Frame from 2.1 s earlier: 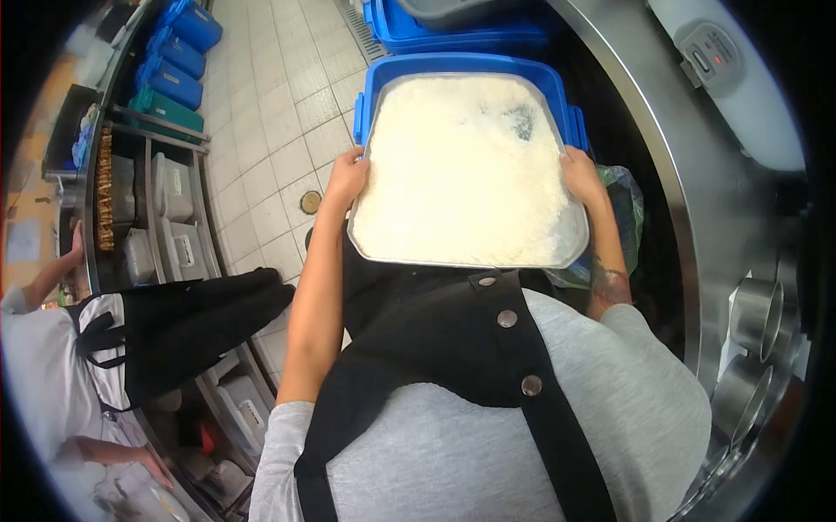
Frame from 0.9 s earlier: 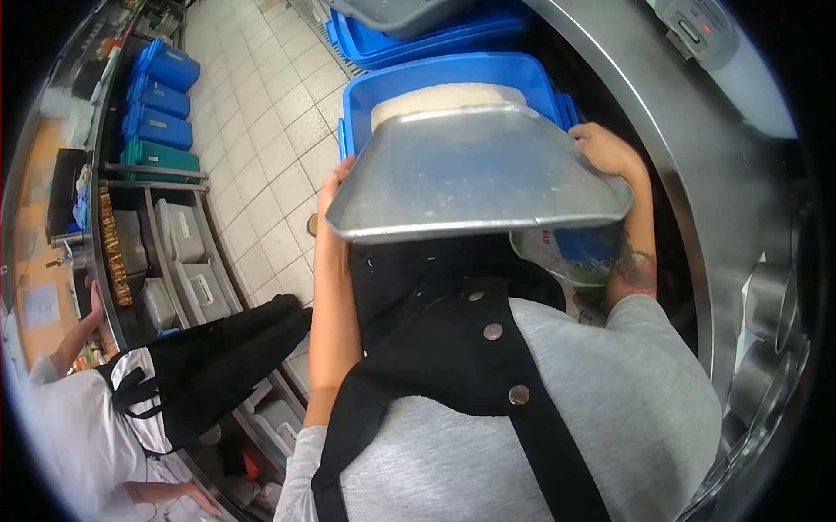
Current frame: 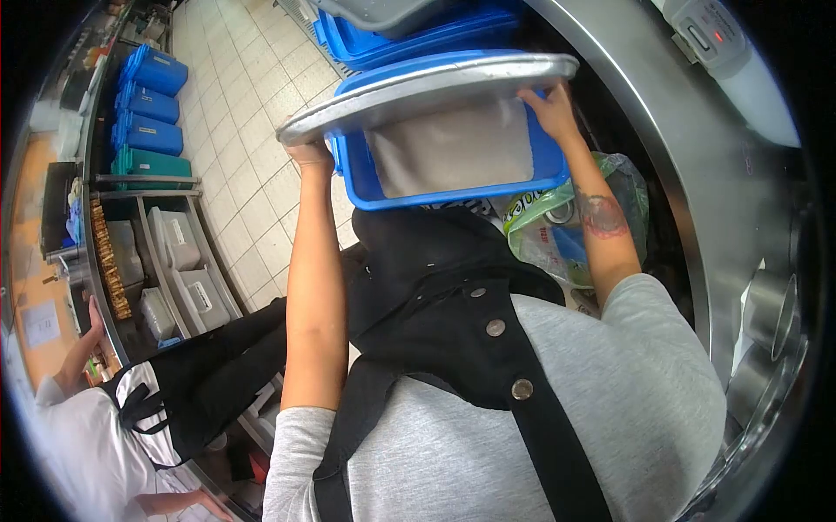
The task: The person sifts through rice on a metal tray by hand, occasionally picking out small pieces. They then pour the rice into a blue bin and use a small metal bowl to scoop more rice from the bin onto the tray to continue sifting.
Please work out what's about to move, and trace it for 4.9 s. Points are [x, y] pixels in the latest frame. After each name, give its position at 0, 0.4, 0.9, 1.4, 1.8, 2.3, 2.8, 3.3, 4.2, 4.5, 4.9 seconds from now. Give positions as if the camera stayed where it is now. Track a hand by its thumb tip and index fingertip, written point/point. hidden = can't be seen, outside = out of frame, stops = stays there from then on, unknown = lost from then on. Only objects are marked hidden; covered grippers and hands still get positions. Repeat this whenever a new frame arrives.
rectangular metal tray: [431, 102] [461, 162] [461, 184] [471, 201] [460, 155] [448, 162] [430, 147] [432, 141] [431, 141] [436, 146] [443, 152]
small metal bowl: [559, 210] [559, 210] [559, 210] [559, 210] [559, 210] [559, 210] hidden hidden hidden hidden [585, 221]
left hand: [285, 119]/[295, 111] [311, 157]/[328, 168] [302, 188]/[315, 205] [289, 210]/[301, 224] [343, 183]/[341, 135] [363, 213]/[359, 180] [358, 197]/[357, 182] [357, 193]/[357, 179] [356, 197]/[357, 183] [357, 194]/[345, 172] [350, 174]/[345, 169]
right hand: [512, 90]/[522, 75] [545, 160]/[556, 144] [561, 159]/[580, 153] [590, 157]/[592, 133] [554, 163]/[547, 152] [596, 217]/[598, 213] [467, 184]/[463, 165] [488, 197]/[484, 184] [499, 203]/[495, 196] [531, 197]/[528, 189] [590, 230]/[591, 222]

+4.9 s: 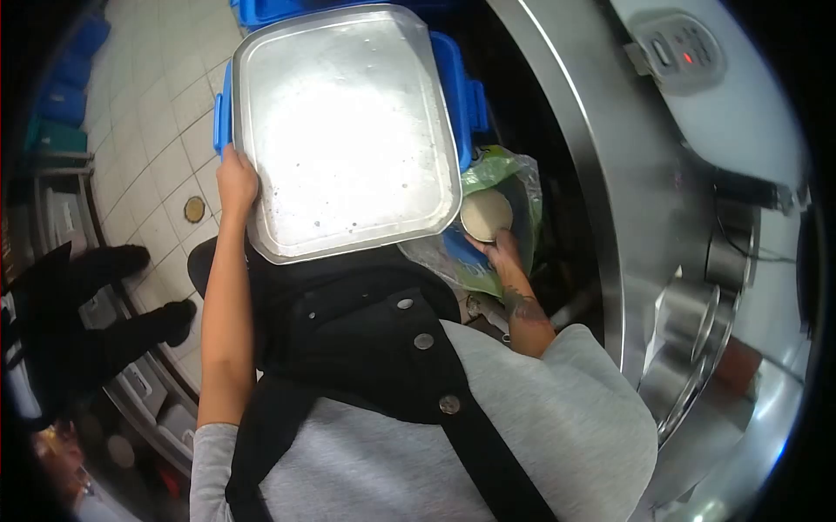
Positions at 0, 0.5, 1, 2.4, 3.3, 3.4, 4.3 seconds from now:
small metal bowl: [486, 215] [508, 216] [440, 93] hidden hidden hidden [511, 220]
right hand: [491, 224]/[492, 216] [520, 227]/[511, 209] [467, 117]/[477, 67] [402, 206]/[400, 209] [420, 203]/[414, 202] [437, 196]/[430, 192] [517, 239]/[513, 211]

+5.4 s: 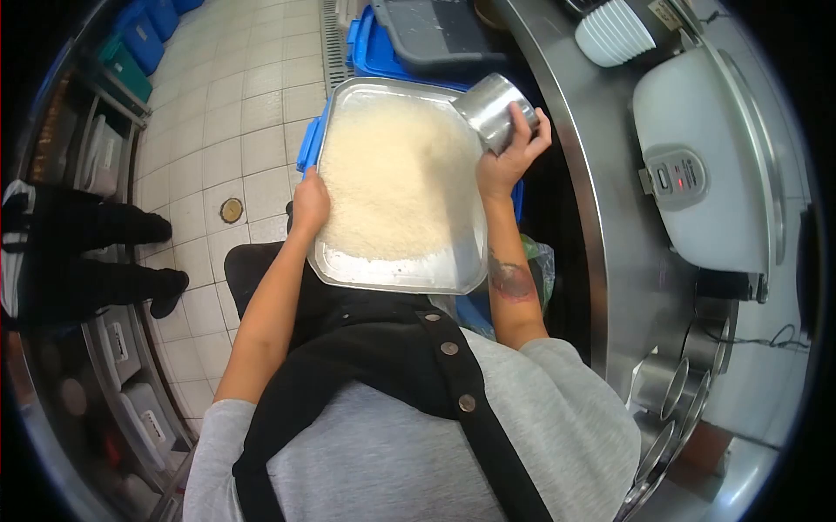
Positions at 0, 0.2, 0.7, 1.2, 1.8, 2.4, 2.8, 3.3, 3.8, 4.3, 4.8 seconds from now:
small metal bowl: [495, 111] [530, 212] hidden hidden hidden hidden hidden hidden hidden hidden hidden
left hand: [318, 178]/[315, 173] [320, 179]/[317, 172] [349, 169]/[326, 145] [396, 152]/[377, 130] [362, 158]/[364, 152] [325, 190]/[332, 170] [328, 190]/[332, 170] [364, 155]/[338, 126] [390, 150]/[386, 142] [317, 181]/[318, 159] [319, 182]/[319, 161]
right hand: [502, 137]/[514, 104] [532, 229]/[559, 212] [503, 243]/[513, 223] [418, 156]/[436, 138] [408, 203]/[414, 176] [380, 179]/[372, 165] [423, 228]/[406, 214] [423, 252]/[450, 205] [390, 197]/[394, 174] [443, 219]/[428, 202] [438, 185]/[431, 166]

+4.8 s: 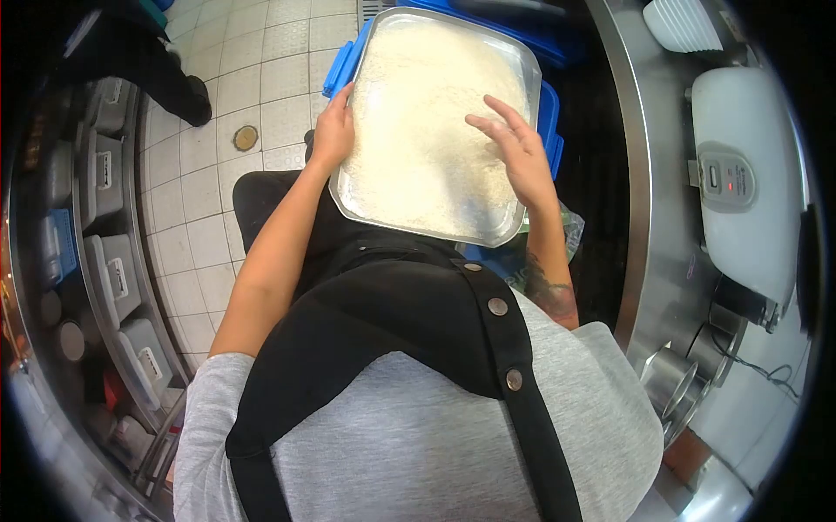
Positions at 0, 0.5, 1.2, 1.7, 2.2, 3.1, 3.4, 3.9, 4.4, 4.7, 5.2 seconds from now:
right hand: [489, 124]/[482, 104] [354, 172]/[353, 139] [440, 136]/[451, 147] [446, 139]/[442, 140] [420, 134]/[410, 121] [487, 169]/[494, 140] [428, 198]/[436, 161] [409, 190]/[406, 167] [488, 148]/[473, 124] [480, 147]/[496, 133] [490, 125]/[480, 106]

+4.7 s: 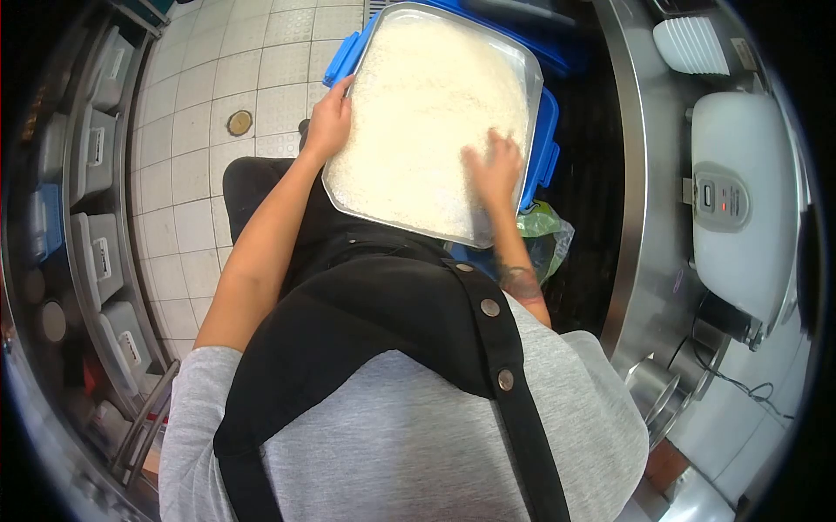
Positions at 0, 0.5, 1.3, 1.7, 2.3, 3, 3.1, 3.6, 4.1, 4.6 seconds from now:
right hand: [477, 149]/[494, 136] [490, 128]/[481, 108] [498, 120]/[485, 98] [428, 78]/[430, 68] [475, 140]/[460, 120] [428, 160]/[422, 138] [442, 151]/[431, 132] [421, 130]/[420, 113] [445, 63]/[428, 51] [394, 138]/[385, 122]

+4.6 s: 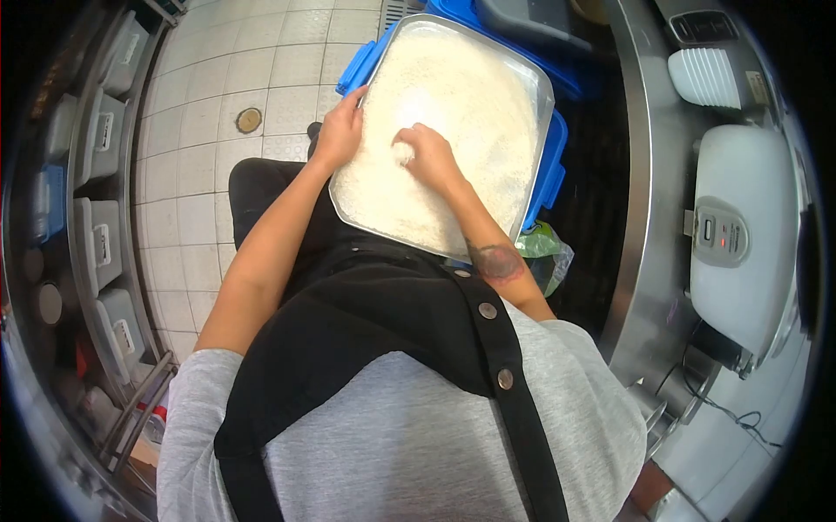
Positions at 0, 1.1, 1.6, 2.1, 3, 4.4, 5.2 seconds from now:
right hand: [404, 152]/[395, 135] [454, 145]/[447, 127] [448, 72]/[453, 57] [466, 92]/[455, 75] [452, 82]/[459, 73] [513, 109]/[507, 95] [448, 119]/[444, 107]

